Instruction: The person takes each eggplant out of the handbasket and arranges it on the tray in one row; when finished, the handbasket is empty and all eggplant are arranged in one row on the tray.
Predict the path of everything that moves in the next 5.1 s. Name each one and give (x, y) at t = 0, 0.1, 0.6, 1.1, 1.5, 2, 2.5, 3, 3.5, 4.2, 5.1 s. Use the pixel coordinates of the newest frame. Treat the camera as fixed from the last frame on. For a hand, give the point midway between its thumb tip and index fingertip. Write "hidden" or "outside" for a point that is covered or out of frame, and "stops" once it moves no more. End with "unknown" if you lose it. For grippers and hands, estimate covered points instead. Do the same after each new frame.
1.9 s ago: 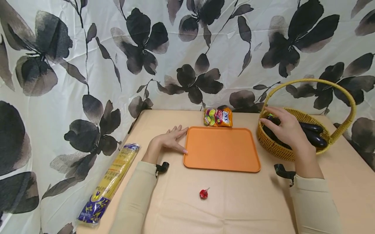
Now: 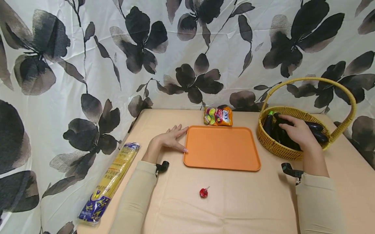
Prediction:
dark purple eggplant: (285, 125) (286, 125) (286, 119) (281, 120) (267, 120) (246, 123) (227, 133) (214, 140) (206, 142) (201, 145) (193, 145)
right hand: (280, 118) (282, 116) (286, 114) (283, 119) (268, 117) (245, 120) (225, 131) (209, 138) (202, 139) (195, 142) (188, 142)

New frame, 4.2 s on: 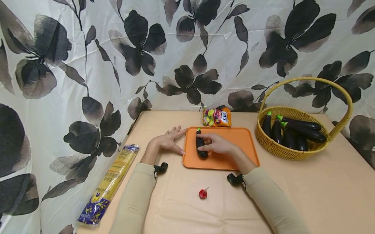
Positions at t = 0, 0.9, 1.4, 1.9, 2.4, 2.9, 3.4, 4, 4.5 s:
dark purple eggplant: (201, 144) (193, 145) (192, 144) stops
right hand: (195, 142) (188, 142) (186, 141) (187, 140) (188, 140) (187, 141) (188, 140) (200, 135) (216, 124)

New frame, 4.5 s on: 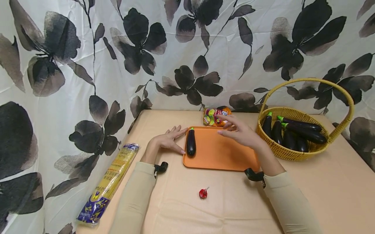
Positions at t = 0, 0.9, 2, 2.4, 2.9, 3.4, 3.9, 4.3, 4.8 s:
dark purple eggplant: (306, 133) (306, 133) (301, 130) (301, 129) (302, 129) (302, 129) (301, 128) (293, 125) (287, 121)
right hand: (217, 124) (260, 114) (294, 122) (296, 125) (297, 128) (299, 130) (296, 129) (286, 121) (284, 116)

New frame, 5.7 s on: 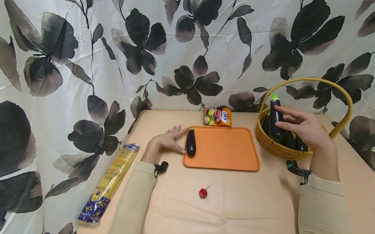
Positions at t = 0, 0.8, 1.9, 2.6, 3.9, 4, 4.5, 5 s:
dark purple eggplant: (277, 119) (252, 118) (220, 129) (213, 138) (207, 145) (207, 145) (204, 144) (203, 144)
right hand: (277, 116) (252, 119) (216, 128) (208, 136) (200, 142) stops

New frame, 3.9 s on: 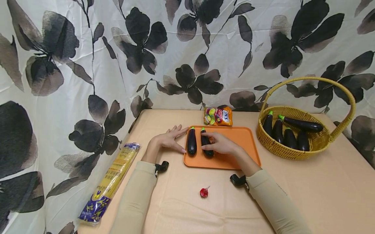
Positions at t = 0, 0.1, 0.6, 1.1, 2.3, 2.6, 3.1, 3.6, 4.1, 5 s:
right hand: (200, 141) (200, 142) (198, 142) (198, 141) (211, 127) (223, 121) (240, 114) (255, 110) (265, 112) (269, 122)

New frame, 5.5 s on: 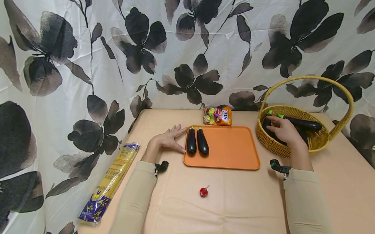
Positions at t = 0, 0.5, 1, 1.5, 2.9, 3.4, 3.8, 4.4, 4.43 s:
dark purple eggplant: (267, 124) (266, 124) (267, 123) (266, 123) (270, 120) (278, 116) (279, 113) (274, 114) (273, 114)
right hand: (267, 122) (267, 122) (268, 121) (266, 120) (267, 118) (278, 108) (279, 107) (274, 110) (273, 110)

